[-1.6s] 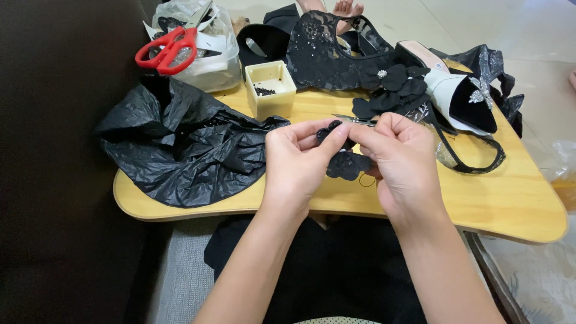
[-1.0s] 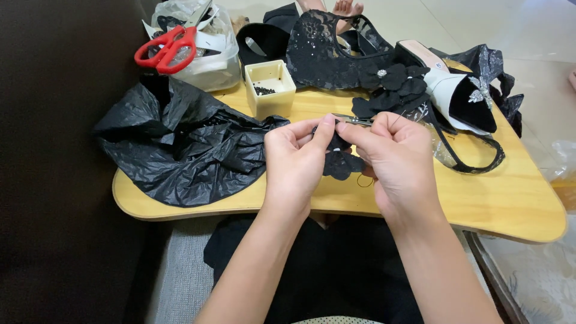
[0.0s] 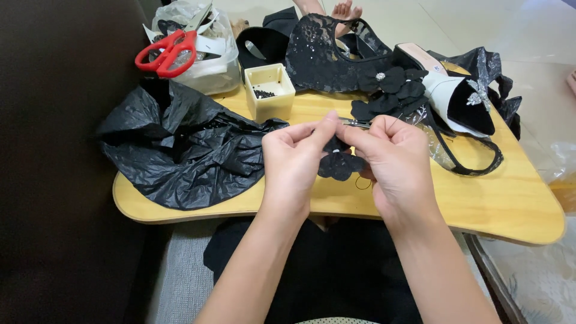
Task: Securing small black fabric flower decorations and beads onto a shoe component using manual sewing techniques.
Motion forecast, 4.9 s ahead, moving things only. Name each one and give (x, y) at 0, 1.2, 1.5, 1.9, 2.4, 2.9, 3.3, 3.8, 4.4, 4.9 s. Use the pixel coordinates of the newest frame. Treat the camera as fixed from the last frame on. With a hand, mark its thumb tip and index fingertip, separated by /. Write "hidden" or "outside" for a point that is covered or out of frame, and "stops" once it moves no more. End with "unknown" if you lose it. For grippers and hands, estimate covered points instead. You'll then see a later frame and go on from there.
black fabric flower with beads: (338, 154) (303, 144) (302, 142) (305, 142) (307, 142) (309, 142) (309, 143) stops
sewing needle with black thread: hidden (367, 133) (317, 118) (307, 117) (308, 118) (309, 118) (310, 119) (311, 120) (313, 121) (315, 123)
left hand: (331, 117)/(333, 123) (297, 120)/(301, 115) (294, 119)/(297, 110) (297, 118)/(301, 109) (299, 118)/(303, 109) (300, 118)/(303, 109) (301, 118)/(305, 109) (302, 119)/(306, 111) (306, 120)/(308, 112) (308, 121)/(308, 113)
right hand: (334, 127)/(376, 152) (371, 135)/(361, 157) (327, 128)/(321, 134) (317, 132)/(313, 135) (318, 133)/(314, 137) stops

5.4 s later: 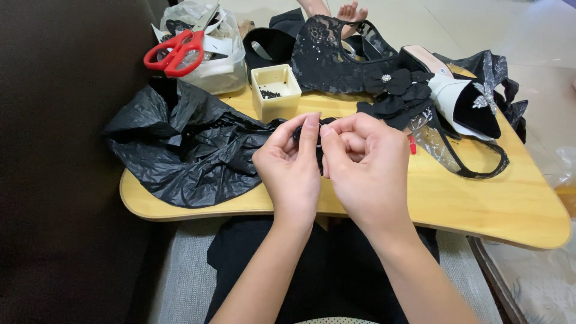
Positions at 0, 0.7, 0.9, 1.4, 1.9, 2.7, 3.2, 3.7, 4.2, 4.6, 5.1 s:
black fabric flower with beads: (319, 147) (317, 146) (318, 147) (318, 147) (315, 148) (315, 146) (314, 147) (315, 147) (318, 149) (322, 150) (330, 152)
left hand: (314, 124)/(314, 116) (312, 123)/(313, 116) (313, 124)/(313, 116) (313, 125)/(313, 116) (312, 124)/(313, 116) (309, 121)/(311, 114) (311, 120)/(314, 113) (311, 122)/(314, 113) (313, 121)/(310, 112) (316, 125)/(312, 121) (326, 127)/(323, 125)
right hand: (327, 135)/(321, 140) (325, 136)/(320, 140) (325, 135)/(320, 141) (324, 136)/(319, 141) (321, 134)/(317, 138) (323, 129)/(313, 135) (320, 129)/(316, 135) (318, 131)/(317, 135) (321, 130)/(320, 137) (323, 127)/(324, 138) (333, 122)/(334, 142)

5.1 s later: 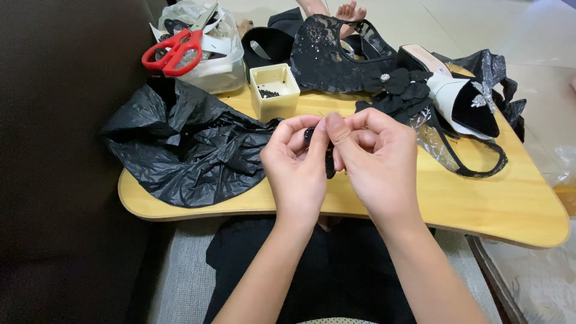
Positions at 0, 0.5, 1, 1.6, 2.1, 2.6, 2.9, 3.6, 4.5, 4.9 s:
black fabric flower with beads: (328, 151) (316, 140) (340, 165) (265, 160) (264, 161) (258, 158) (264, 141) (282, 147) (309, 160) (312, 160)
sewing needle with black thread: hidden (359, 98) (356, 134) (405, 112) (387, 120) (375, 126) (393, 114) (399, 113) (339, 141) (340, 143)
left hand: (325, 126)/(322, 124) (330, 128)/(324, 122) (346, 149)/(344, 144) (276, 138)/(275, 136) (275, 138)/(274, 138) (270, 132)/(272, 132) (277, 132)/(272, 126) (295, 134)/(291, 130) (325, 153)/(322, 149) (330, 153)/(326, 149)
right hand: (331, 121)/(333, 141) (353, 108)/(355, 108) (368, 119)/(359, 121) (414, 101)/(402, 113) (393, 109)/(374, 124) (381, 118)/(369, 118) (401, 107)/(389, 106) (407, 108)/(397, 107) (340, 138)/(340, 137) (342, 138)/(341, 138)

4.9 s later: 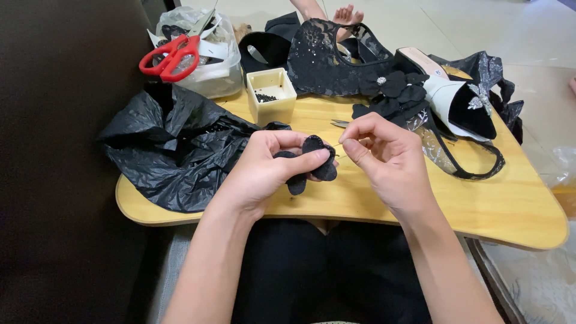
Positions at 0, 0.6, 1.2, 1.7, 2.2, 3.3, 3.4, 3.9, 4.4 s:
black fabric flower with beads: (309, 164) (309, 166) (310, 166) (307, 165) (297, 161) (297, 166) stops
sewing needle with black thread: (337, 146) (337, 148) (335, 149) (325, 145) hidden hidden hidden (453, 68) (433, 87)
left hand: (326, 157)/(323, 152) (326, 159)/(325, 153) (325, 159)/(324, 154) (321, 158)/(322, 152) (312, 154)/(309, 148) (318, 155)/(315, 150) (320, 158)/(316, 152) (311, 163)/(313, 161) (308, 162)/(307, 159)
right hand: (339, 141)/(338, 141) (338, 142)/(338, 143) (336, 145)/(335, 145) (332, 147)/(328, 139) (307, 157)/(314, 121) (300, 147)/(292, 140) (304, 141)/(297, 137) (472, 53)/(441, 61) (448, 78)/(427, 85)

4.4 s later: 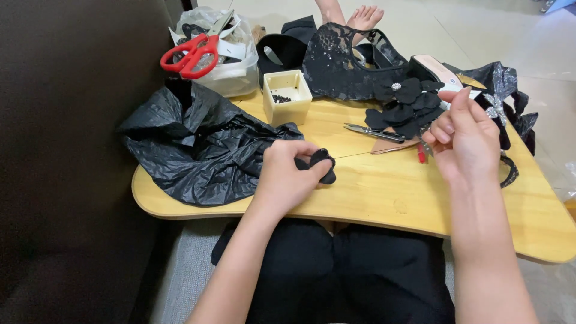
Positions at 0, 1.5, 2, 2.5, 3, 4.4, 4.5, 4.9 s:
black fabric flower with beads: (318, 167) (289, 146) stops
sewing needle with black thread: (452, 96) (433, 104) (453, 97) (457, 96) (451, 97) (449, 99) stops
left hand: (325, 165)/(324, 162) (297, 143)/(292, 134) stops
right hand: (467, 88)/(445, 95) (441, 106)/(432, 103) (448, 106)/(441, 99) (447, 105)/(440, 99) (441, 104)/(433, 101) stops

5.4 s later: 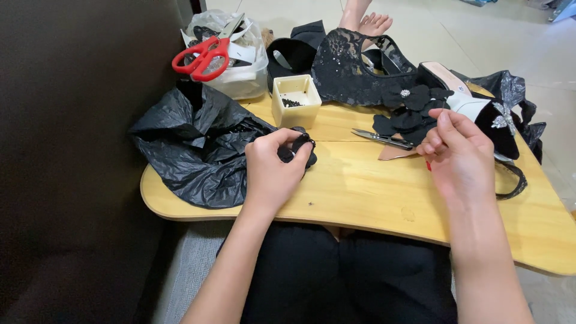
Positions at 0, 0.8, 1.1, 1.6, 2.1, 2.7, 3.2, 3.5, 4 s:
black fabric flower with beads: (298, 148) (326, 168) (322, 170) (322, 173) (322, 173) (321, 174) (320, 175) (320, 175) (320, 168)
sewing needle with black thread: (452, 108) (385, 117) (352, 141) (349, 156) (347, 158) (345, 165) (343, 166) (341, 166) (336, 155)
left hand: (305, 146)/(300, 136) (337, 163)/(336, 162) (335, 166)/(333, 167) (336, 169)/(333, 169) (336, 170)/(333, 171) (336, 173)/(332, 173) (335, 173)/(333, 171) (334, 172)/(333, 167) (333, 162)/(329, 153)
right hand: (444, 114)/(434, 111) (387, 118)/(385, 110) (359, 136)/(358, 131) (354, 149)/(351, 148) (354, 152)/(351, 152) (350, 159)/(346, 159) (348, 161)/(345, 161) (347, 162)/(342, 163) (347, 168)/(335, 132)

